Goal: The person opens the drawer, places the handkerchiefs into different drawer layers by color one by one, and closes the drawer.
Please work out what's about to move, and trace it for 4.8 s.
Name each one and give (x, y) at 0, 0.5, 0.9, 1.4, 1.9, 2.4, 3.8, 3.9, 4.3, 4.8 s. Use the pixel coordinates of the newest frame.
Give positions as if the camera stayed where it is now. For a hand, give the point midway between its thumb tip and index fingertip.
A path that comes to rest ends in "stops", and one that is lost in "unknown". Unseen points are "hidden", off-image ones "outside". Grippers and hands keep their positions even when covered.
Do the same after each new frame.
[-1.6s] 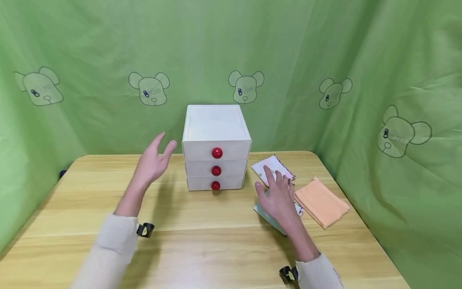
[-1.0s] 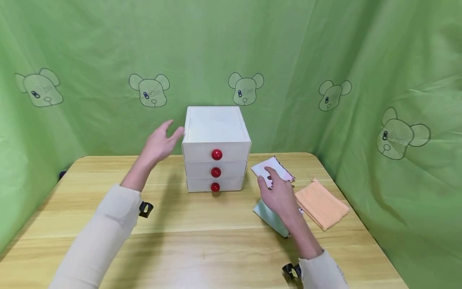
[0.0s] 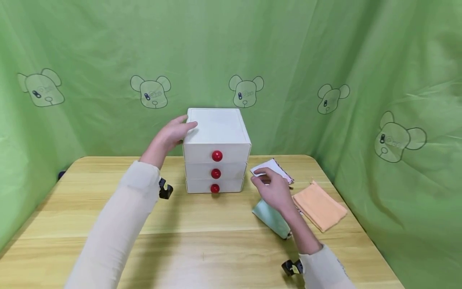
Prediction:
right hand: (264, 174) (255, 173) (250, 171) (241, 164) (231, 158) (228, 154) (227, 154) (228, 154) (228, 158) (229, 166)

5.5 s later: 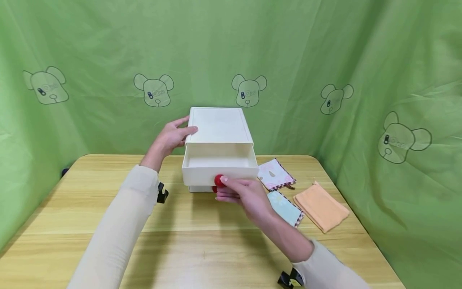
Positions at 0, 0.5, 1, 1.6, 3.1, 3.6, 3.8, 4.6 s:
white plastic drawer with red knob: (219, 173) (220, 179) (220, 183) (221, 185) stops
right hand: (231, 180) (232, 186) (232, 191) (232, 193) (233, 201) (245, 211) (255, 211) (287, 186)

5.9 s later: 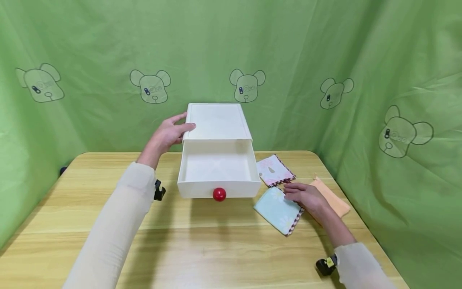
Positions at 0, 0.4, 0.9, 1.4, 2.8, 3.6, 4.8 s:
light blue floral handkerchief: (279, 211) (279, 211) (279, 212) (279, 211) (277, 206) (276, 205) (275, 176)
right hand: (294, 188) (294, 193) (294, 196) (294, 197) (294, 193) (295, 190) (294, 163)

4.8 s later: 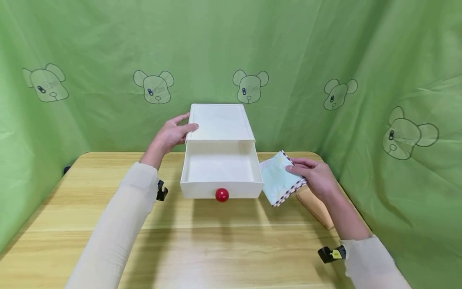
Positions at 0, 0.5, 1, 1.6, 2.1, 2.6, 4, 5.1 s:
light blue floral handkerchief: (280, 178) (282, 162) (281, 144) (270, 137) (245, 139) (223, 150) (221, 162) (212, 163)
right hand: (297, 164) (301, 147) (304, 128) (289, 121) (267, 124) (247, 136) (242, 152) (238, 154)

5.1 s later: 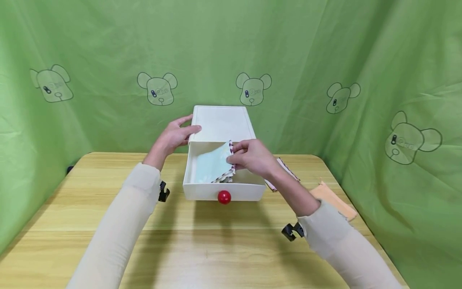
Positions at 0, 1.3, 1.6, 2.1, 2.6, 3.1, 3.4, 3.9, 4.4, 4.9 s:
right hand: (240, 157) (253, 154) (251, 151) (244, 153) (239, 167) (240, 182) (240, 188) (242, 203) (240, 204) (236, 200)

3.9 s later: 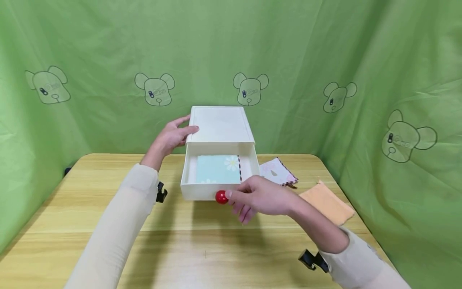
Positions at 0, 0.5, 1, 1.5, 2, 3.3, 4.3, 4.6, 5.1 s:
white plastic drawer with red knob: (222, 188) (222, 188) (222, 188) (223, 187) (223, 180) (222, 155) stops
right hand: (240, 203) (238, 203) (234, 200) (233, 198) (234, 188) (233, 156) (236, 158) (233, 167) (229, 170)

